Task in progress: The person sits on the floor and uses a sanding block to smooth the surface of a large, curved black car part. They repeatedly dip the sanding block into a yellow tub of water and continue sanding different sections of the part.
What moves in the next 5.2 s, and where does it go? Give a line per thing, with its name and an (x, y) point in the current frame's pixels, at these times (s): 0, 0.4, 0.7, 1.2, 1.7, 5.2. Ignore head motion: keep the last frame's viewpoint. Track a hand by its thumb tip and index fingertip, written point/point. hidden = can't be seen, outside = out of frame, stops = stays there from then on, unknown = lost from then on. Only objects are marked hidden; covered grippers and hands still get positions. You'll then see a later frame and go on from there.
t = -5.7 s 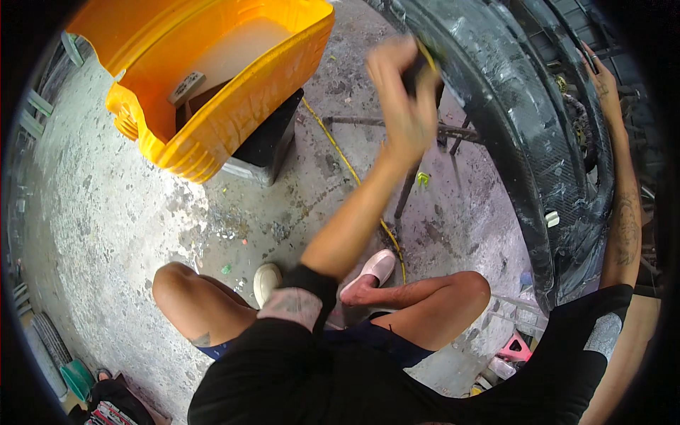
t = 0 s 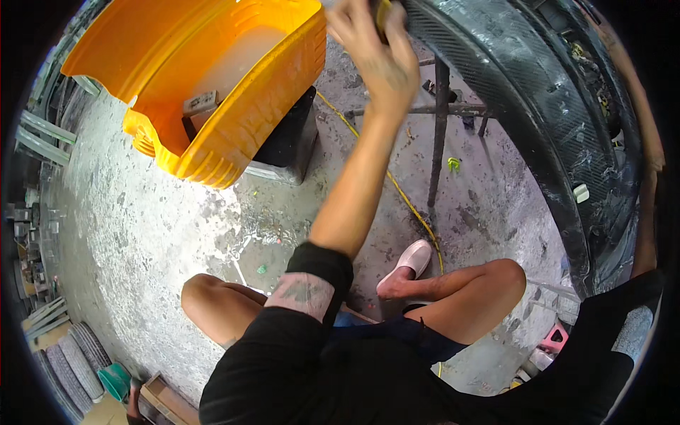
black and yellow sanding block: (384, 18) (427, 45) (389, 13) (429, 35) (500, 106) (429, 55)
left hand: (414, 40)/(393, 9) (420, 49)/(398, 16) (406, 31)/outside (432, 48)/(421, 12) (474, 88)/(471, 47) (427, 52)/(414, 19)

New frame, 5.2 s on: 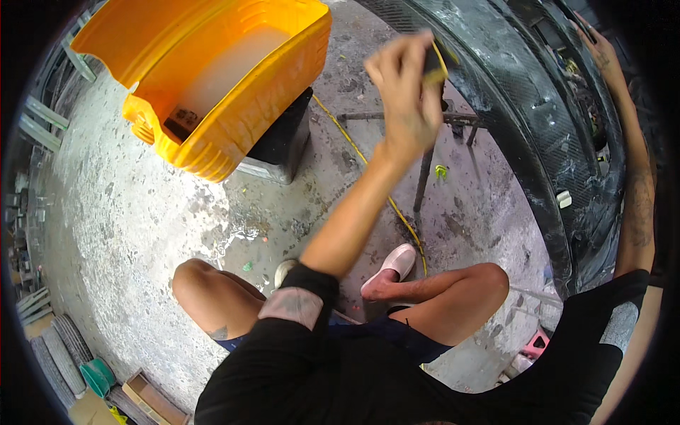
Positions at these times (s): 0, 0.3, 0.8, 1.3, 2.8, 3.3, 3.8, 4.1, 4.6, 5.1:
black and yellow sanding block: (433, 64) (428, 52) (260, 20) (238, 47) (446, 26) (430, 17) (414, 9) (411, 13) (495, 75) (507, 91)
left hand: (432, 60)/(424, 28) (434, 63)/(429, 32) (272, 21)/(259, 25) (242, 54)/(234, 49) (431, 17)/(442, 6) outside (411, 9)/(421, 2) (398, 17)/(414, 7) (478, 84)/(502, 63) (499, 101)/(517, 90)

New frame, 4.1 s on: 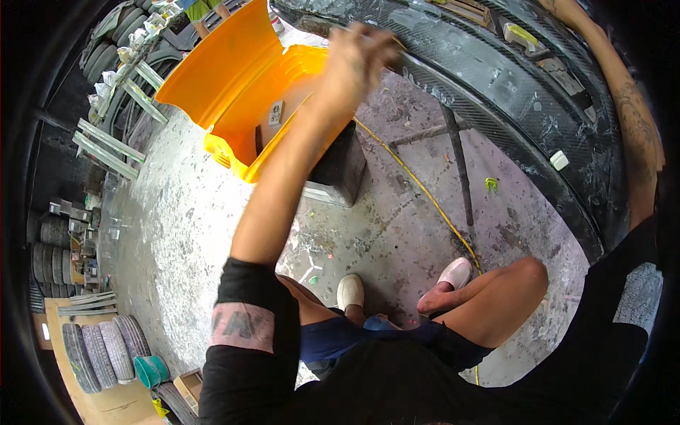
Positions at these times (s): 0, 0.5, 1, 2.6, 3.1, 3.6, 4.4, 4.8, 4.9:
black and yellow sanding block: (389, 47) (458, 71) (466, 80) (499, 118) (453, 102) (489, 90) (517, 126) (473, 83) (498, 108)
left hand: (381, 54)/(389, 41) (450, 84)/(458, 59) (462, 92)/(477, 76) (501, 122)/(502, 107) (464, 111)/(461, 92) (486, 92)/(485, 87) (500, 118)/(502, 114) (480, 97)/(486, 91) (494, 115)/(500, 108)

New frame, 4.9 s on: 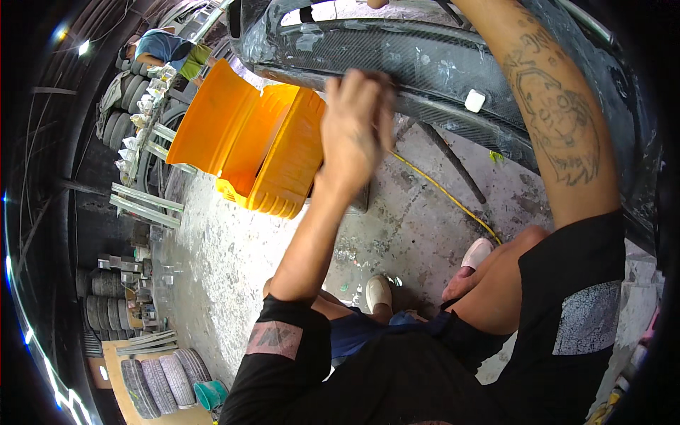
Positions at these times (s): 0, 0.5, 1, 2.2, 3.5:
black and yellow sanding block: (380, 86) (355, 82) (344, 77) (397, 96) (266, 116)
left hand: (379, 94)/(382, 85) (374, 89)/(375, 82) (369, 90)/(368, 82) (385, 106)/(388, 98) (276, 121)/(276, 116)

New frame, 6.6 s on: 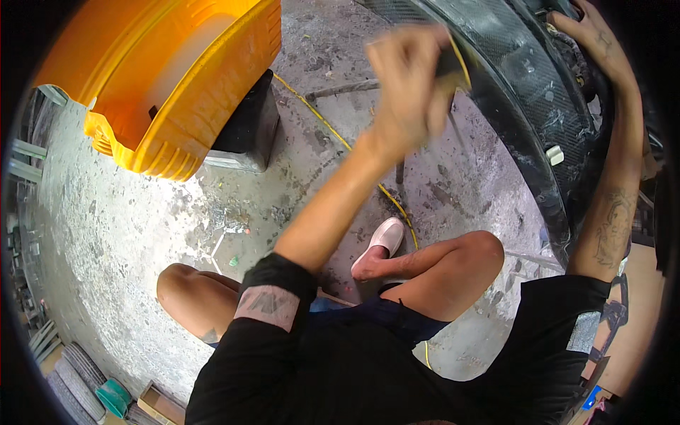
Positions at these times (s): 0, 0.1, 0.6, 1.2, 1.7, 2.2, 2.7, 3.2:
black and yellow sanding block: (453, 62) (455, 53) (393, 93) (354, 121) (309, 181) (320, 188) (335, 229) (347, 232)
left hand: (428, 48)/(428, 11) (432, 44)/(433, 4) (394, 1)/outside (359, 121)/(352, 113) (310, 180)/(307, 183) (325, 175)/(328, 179) (334, 217)/(336, 217) (330, 210)/(341, 214)

